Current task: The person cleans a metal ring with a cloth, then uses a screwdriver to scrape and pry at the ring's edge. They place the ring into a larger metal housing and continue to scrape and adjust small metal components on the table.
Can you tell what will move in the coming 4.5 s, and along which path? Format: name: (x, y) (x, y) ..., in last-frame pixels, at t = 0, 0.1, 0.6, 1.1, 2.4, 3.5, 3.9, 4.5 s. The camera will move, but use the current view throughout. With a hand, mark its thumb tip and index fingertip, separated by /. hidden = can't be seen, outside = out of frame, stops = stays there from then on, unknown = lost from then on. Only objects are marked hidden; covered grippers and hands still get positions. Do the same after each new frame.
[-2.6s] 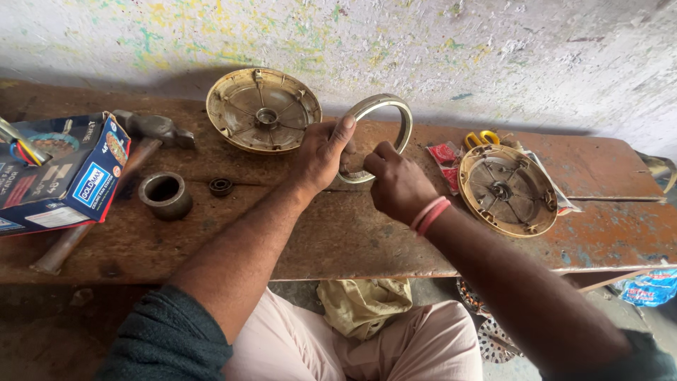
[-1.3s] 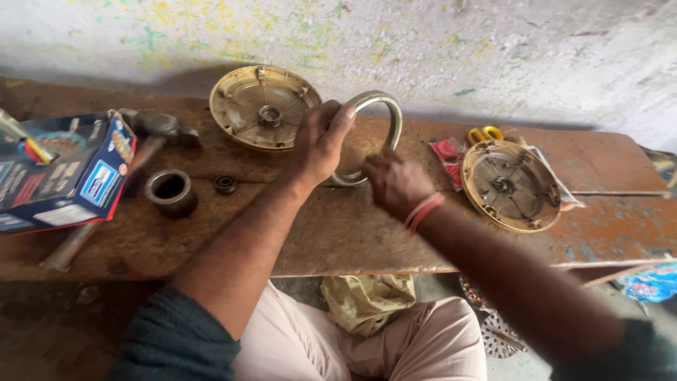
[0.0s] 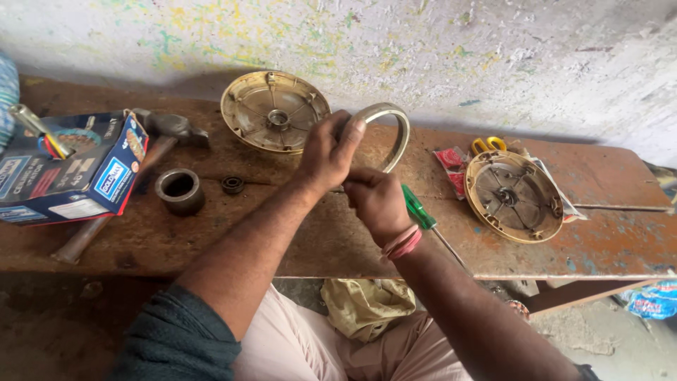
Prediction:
silver metal ring: (371, 146) (369, 144) (368, 144) (373, 144) (373, 149) (387, 181) (371, 146) (277, 98)
green-backed sandpaper piece: (362, 174) (360, 173) (359, 174) (362, 171) hidden (443, 210) stops
left hand: (361, 123)/(354, 140) (362, 123)/(351, 141) (362, 120)/(351, 138) (362, 122)/(351, 139) (367, 127)/(364, 140) (406, 213)/(381, 203) (344, 102)/(354, 132) (288, 137)/(289, 115)
right hand: (349, 186)/(342, 176) (350, 191)/(340, 178) (347, 188)/(338, 177) (358, 198)/(347, 187) (399, 165)/(391, 155) (459, 225)/(452, 211) stops

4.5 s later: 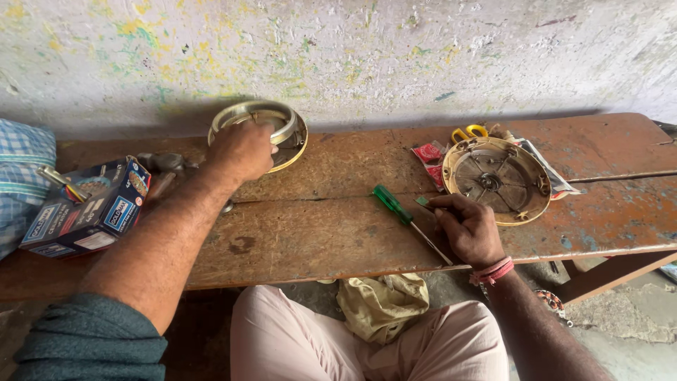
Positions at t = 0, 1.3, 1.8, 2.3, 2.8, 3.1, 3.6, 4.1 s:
green-backed sandpaper piece: (422, 200) (421, 203) (421, 202) (421, 202) (413, 201) (429, 194) (454, 184) (447, 181)
gold round fan housing: (496, 181) (496, 181) (498, 180) (431, 138) (331, 188) (344, 195) (350, 193) (350, 193)
green-handled screwdriver: (409, 221) (409, 221) (409, 221) (409, 221) (407, 222) (436, 198) (434, 199) (427, 192)
left hand: (269, 156)/(268, 137) (450, 164)/(441, 153) (467, 154)/(459, 149) (387, 111)/(379, 124) (291, 179)/(278, 175) (311, 185)/(302, 187) (344, 201)/(349, 186) (343, 178)/(336, 171)
right hand: (440, 214)/(431, 202) (432, 217)/(430, 204) (431, 220)/(429, 205) (431, 216)/(429, 205) (408, 234)/(415, 219) (440, 205)/(444, 204) (448, 198)/(451, 195) (432, 211)/(443, 195)

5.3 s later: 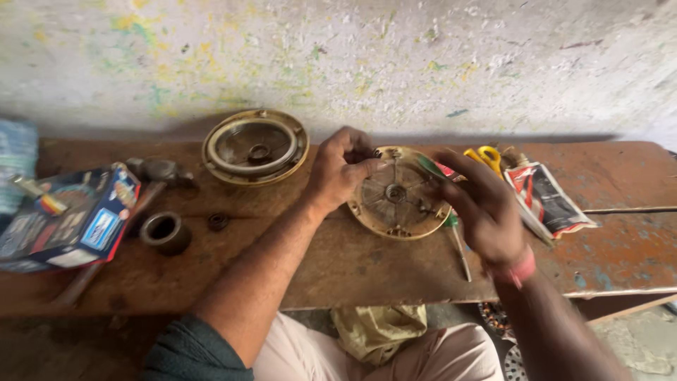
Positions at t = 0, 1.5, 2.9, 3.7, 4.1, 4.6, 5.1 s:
green-backed sandpaper piece: (428, 166) (392, 146) (377, 146) (423, 130) (384, 144) (378, 145) (374, 144)
small dark metal bushing: (372, 155) (371, 148) (373, 146) (400, 166) hidden hidden hidden
left hand: (382, 163)/(370, 150) (371, 150)/(372, 143) (371, 143)/(376, 153) (398, 176)/(399, 175) (383, 156)/(385, 160) (378, 150)/(382, 154) (383, 158)/(386, 167)
right hand: (452, 189)/(448, 159) (389, 147)/(391, 142) (377, 149)/(382, 154) (426, 113)/(427, 118) (393, 140)/(393, 142) (386, 138)/(387, 140) (385, 140)/(385, 142)

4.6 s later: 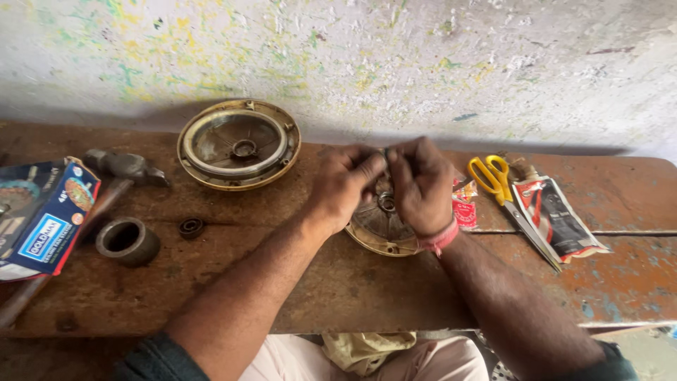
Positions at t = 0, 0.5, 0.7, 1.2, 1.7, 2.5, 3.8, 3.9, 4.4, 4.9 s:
green-backed sandpaper piece: (387, 153) (383, 152) (382, 157) (427, 143) (396, 163) (406, 162) (407, 164) (407, 164) (400, 160) (393, 156)
small dark metal bushing: hidden hidden hidden (402, 187) (383, 170) (385, 163) (384, 166) (384, 167) hidden hidden
left hand: (386, 159)/(391, 163) (392, 168)/(394, 177) (394, 177)/(395, 180) (398, 190)/(402, 188) (377, 171)/(385, 162) (381, 166)/(385, 164) (392, 185)/(387, 178) (385, 176)/(379, 168) (397, 189)/(392, 180) (394, 184)/(388, 178)
right hand: (397, 146)/(398, 149) (395, 148)/(395, 150) (398, 149)/(397, 154) (429, 133)/(425, 138) (403, 160)/(409, 163) (413, 150)/(415, 157) (393, 148)/(396, 154) (408, 148)/(406, 152) (394, 148)/(396, 154) (397, 143)/(399, 150)

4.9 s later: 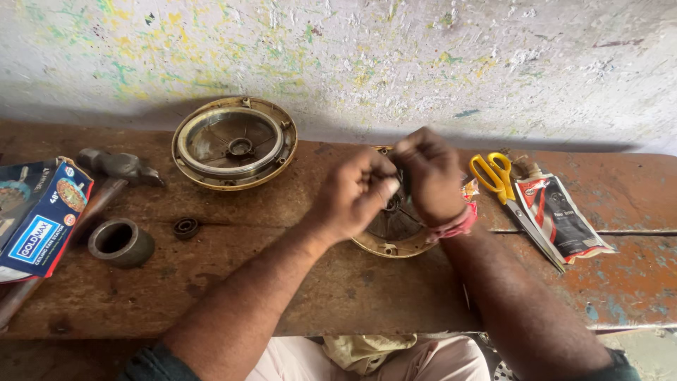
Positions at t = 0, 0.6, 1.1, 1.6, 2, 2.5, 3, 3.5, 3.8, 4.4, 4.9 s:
green-backed sandpaper piece: (395, 157) (416, 144) (390, 153) (381, 157) (381, 159) (381, 165) (382, 165) (384, 166) (385, 166) hidden hidden
small dark metal bushing: hidden (372, 155) (374, 153) (373, 156) (371, 159) (367, 156) (372, 164) (375, 165) (377, 166) (350, 159) (312, 239)
left hand: (396, 185)/(389, 179) (373, 163)/(373, 149) (371, 158)/(379, 150) (370, 162)/(378, 152) (376, 168)/(377, 158) (370, 165)/(374, 151) (368, 170)/(373, 162) (375, 163)/(374, 175) (379, 176)/(380, 168) (366, 169)/(368, 148) (325, 251)/(326, 228)
right hand: (399, 143)/(400, 150) (427, 154)/(423, 144) (397, 163)/(395, 160) (384, 171)/(386, 157) (387, 170)/(385, 159) (380, 176)/(381, 161) (386, 177)/(383, 168) (388, 178)/(389, 175) (393, 173)/(391, 174) (499, 196)/(514, 185) (521, 228)/(538, 227)

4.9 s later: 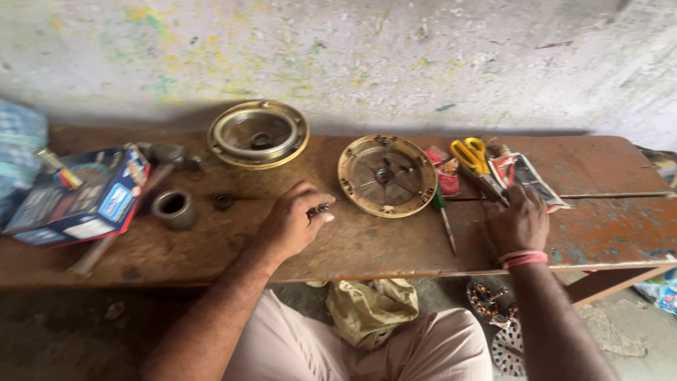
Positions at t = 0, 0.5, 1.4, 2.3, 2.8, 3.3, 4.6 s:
green-backed sandpaper piece: hidden hidden (347, 233) (337, 240) (330, 236) (323, 244) (322, 233)
small dark metal bushing: (319, 210) (309, 197) hidden (362, 232) (349, 237) hidden hidden
left hand: (331, 219)/(331, 200) (318, 200)/(317, 188) (340, 222)/(351, 222) (338, 215)/(334, 183) (334, 255)/(332, 232) (338, 265)/(334, 228) (343, 257)/(322, 198)
right hand: (490, 201)/(503, 199) (430, 246)/(443, 229) (351, 251)/(355, 247) (351, 237)/(356, 227) (347, 244)/(348, 238) (331, 238)/(341, 233) (331, 226)/(339, 228)

